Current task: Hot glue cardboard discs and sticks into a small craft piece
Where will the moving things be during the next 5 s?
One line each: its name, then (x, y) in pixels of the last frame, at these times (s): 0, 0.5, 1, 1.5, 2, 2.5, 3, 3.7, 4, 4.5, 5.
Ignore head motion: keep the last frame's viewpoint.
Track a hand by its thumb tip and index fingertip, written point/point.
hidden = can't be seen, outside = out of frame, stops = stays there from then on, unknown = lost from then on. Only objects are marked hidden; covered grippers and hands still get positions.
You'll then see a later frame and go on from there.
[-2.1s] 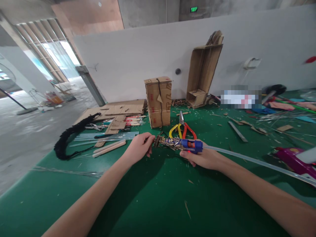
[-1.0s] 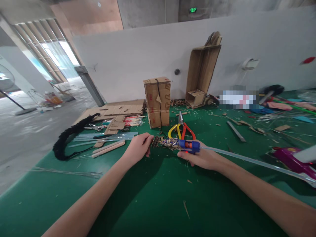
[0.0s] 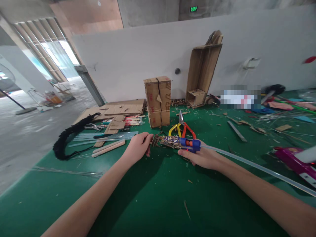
blue hot glue gun: (183, 142) (183, 143) (182, 145) (181, 143) (182, 144) (180, 145) (180, 144) (180, 146) (180, 148) (180, 147) (180, 145)
left hand: (154, 135)/(150, 145) (155, 136)/(151, 146) (154, 135)/(150, 146) (154, 135)/(151, 146) (154, 135)/(149, 146) (154, 136)/(148, 146) (153, 140)/(154, 140) stops
right hand: (178, 151)/(186, 156) (177, 152)/(186, 157) (177, 154)/(186, 156) (178, 151)/(185, 155) (177, 152)/(184, 156) (177, 154)/(182, 156) (177, 153)/(184, 157) (177, 156)/(177, 154) (177, 158)/(177, 154) (176, 157)/(177, 155) (177, 154)/(180, 155)

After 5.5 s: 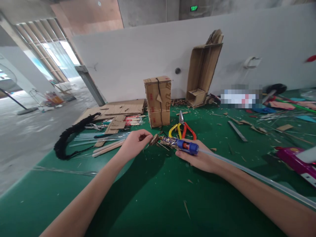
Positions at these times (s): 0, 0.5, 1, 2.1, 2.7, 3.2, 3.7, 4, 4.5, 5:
right hand: (176, 152)/(177, 151) (176, 153)/(183, 156) (177, 151)/(187, 156) (176, 154)/(187, 158) (176, 157)/(181, 157) (176, 156)/(182, 158) stops

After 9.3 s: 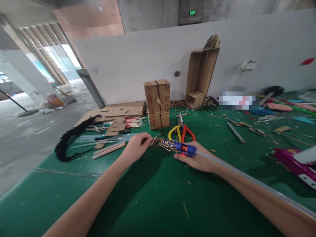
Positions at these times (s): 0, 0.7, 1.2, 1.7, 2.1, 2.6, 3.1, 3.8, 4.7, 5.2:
right hand: (175, 157)/(184, 159) (175, 157)/(175, 153) (175, 157)/(179, 157) (176, 154)/(185, 158) (175, 155)/(184, 158) (176, 154)/(185, 158) (175, 158)/(181, 159) (174, 159)/(176, 158) (175, 152)/(185, 157) (175, 154)/(184, 159)

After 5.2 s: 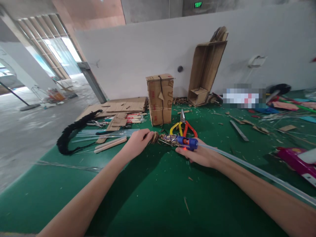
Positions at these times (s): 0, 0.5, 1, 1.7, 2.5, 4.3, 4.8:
blue hot glue gun: (180, 140) (180, 140) (181, 141) (180, 145) (179, 147) (179, 149) (176, 154)
left hand: (153, 133)/(147, 141) (153, 133)/(148, 142) (153, 132)/(147, 141) (153, 132)/(145, 141) (153, 131)/(142, 140) (152, 135)/(153, 138) (153, 135)/(154, 136)
right hand: (177, 150)/(185, 155) (177, 148)/(186, 154) (177, 149)/(187, 156) (176, 154)/(182, 156) (176, 156)/(175, 154) (177, 157)/(181, 156) (178, 158)/(181, 156)

